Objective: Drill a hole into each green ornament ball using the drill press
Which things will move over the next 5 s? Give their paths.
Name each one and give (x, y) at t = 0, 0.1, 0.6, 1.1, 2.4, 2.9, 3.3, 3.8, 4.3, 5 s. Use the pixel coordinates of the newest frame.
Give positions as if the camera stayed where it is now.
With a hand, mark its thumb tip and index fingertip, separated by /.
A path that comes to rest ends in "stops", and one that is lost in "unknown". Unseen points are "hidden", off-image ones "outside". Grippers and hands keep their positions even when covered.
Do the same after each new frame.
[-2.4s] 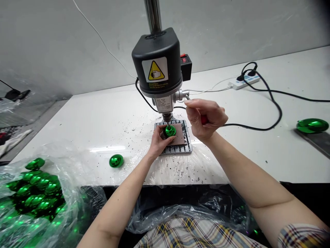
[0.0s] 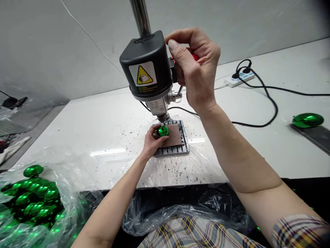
drill press feed lever with red knob: (190, 68) (190, 68) (190, 69) (194, 89) (188, 73) (186, 77) (185, 81) (183, 84) (182, 80) (182, 77)
green ornament ball: (163, 131) (164, 131) (166, 132) (166, 132) (172, 184) hidden hidden hidden hidden hidden
green ornament ball: hidden hidden hidden hidden hidden hidden hidden (134, 151) (145, 141) (156, 133)
left hand: (169, 136)/(162, 126) (170, 138)/(163, 127) (171, 135)/(163, 128) (171, 135)/(165, 128) (182, 188)/(175, 174) (58, 183)/(51, 180) unknown
right hand: (175, 24)/(165, 44) (174, 24)/(164, 45) (167, 39)/(165, 46) (174, 71)/(170, 67) (169, 42)/(169, 37) unknown

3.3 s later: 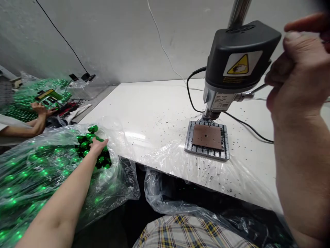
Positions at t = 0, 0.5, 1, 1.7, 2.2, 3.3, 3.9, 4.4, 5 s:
drill press feed lever with red knob: (282, 73) (276, 78) (283, 71) (291, 67) (292, 66) (291, 102) (276, 117) (290, 71) (287, 69)
green ornament ball: hidden (169, 137) (188, 130) (198, 127) (206, 128) (208, 129) (208, 129) (209, 194) hidden
green ornament ball: hidden hidden hidden (177, 140) (177, 140) (177, 140) (177, 140) (177, 140) (196, 132)

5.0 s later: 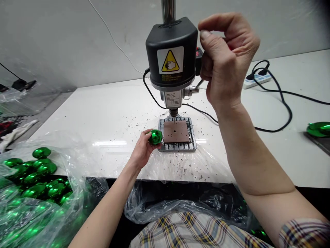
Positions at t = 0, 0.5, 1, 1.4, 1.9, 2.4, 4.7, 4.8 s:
drill press feed lever with red knob: (211, 68) (218, 61) (218, 60) (220, 63) (221, 91) (217, 105) (214, 63) (213, 65)
green ornament ball: (156, 137) (170, 125) (176, 127) (177, 127) (177, 126) (177, 126) hidden hidden
left hand: (153, 132)/(155, 130) (168, 124)/(165, 120) (179, 132)/(175, 121) (181, 131)/(177, 121) stops
right hand: (202, 33)/(200, 31) (201, 29)/(198, 31) (199, 31)/(196, 32) (201, 35)/(200, 33) (208, 75)/(204, 71) (200, 93)/(205, 87) (203, 38)/(200, 30) (203, 38)/(201, 31)

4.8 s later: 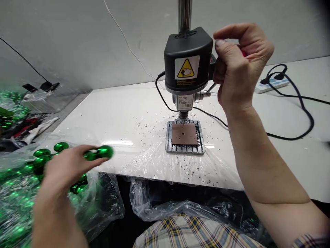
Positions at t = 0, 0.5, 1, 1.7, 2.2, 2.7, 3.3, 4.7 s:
drill press feed lever with red knob: (227, 70) (226, 71) (226, 71) (232, 67) (233, 65) (233, 65) (234, 77) (228, 98)
green ornament ball: (91, 156) (150, 147) (157, 169) (172, 131) (179, 129) (182, 128) stops
green ornament ball: (105, 152) (159, 142) stops
left hand: (109, 157)/(98, 153) (156, 140)/(150, 134) (168, 176)/(164, 174) (168, 125)/(170, 124) (184, 134)/(176, 124) (187, 133)/(180, 124) stops
right hand: (218, 46)/(216, 41) (220, 46)/(217, 40) (218, 46)/(213, 41) (219, 42)/(213, 41) (219, 41)/(216, 39) (218, 40)/(211, 40) (223, 46)/(214, 53) (221, 81)/(220, 79)

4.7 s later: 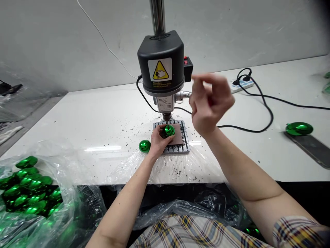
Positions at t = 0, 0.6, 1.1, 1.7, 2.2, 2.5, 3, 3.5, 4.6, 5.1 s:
drill press feed lever with red knob: (201, 101) (201, 76) (201, 73) (204, 72) (205, 78) (205, 83) (203, 105) (199, 115) hidden hidden
green ornament ball: (169, 131) (180, 201) hidden hidden hidden hidden hidden hidden hidden hidden
green ornament ball: (145, 146) (145, 146) (148, 139) (168, 130) (169, 131) (170, 131) (170, 131) (170, 131) hidden hidden
left hand: (174, 136)/(166, 127) (188, 211)/(183, 187) (154, 141)/(148, 132) (172, 136)/(165, 127) (174, 136)/(166, 128) (174, 137)/(166, 128) (174, 137)/(167, 127) (175, 137)/(167, 127) (117, 189)/(109, 182) (61, 180)/(48, 181)
right hand: (194, 85)/(192, 83) (186, 43)/(185, 47) (188, 43)/(184, 48) (190, 39)/(183, 48) (188, 52)/(186, 54) (190, 58)/(188, 59) (193, 94)/(193, 87) (189, 109)/(190, 105) unknown

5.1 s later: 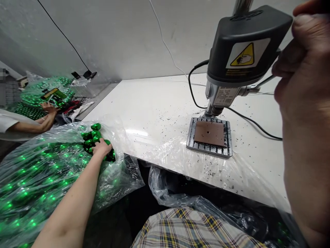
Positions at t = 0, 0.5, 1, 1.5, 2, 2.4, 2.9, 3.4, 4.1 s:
drill press feed lever with red knob: hidden (293, 60) (308, 52) (317, 47) (319, 46) (319, 46) (321, 49) (307, 86) (289, 106)
green ornament ball: hidden hidden (182, 123) (197, 125) (206, 123) (208, 124) (211, 125) stops

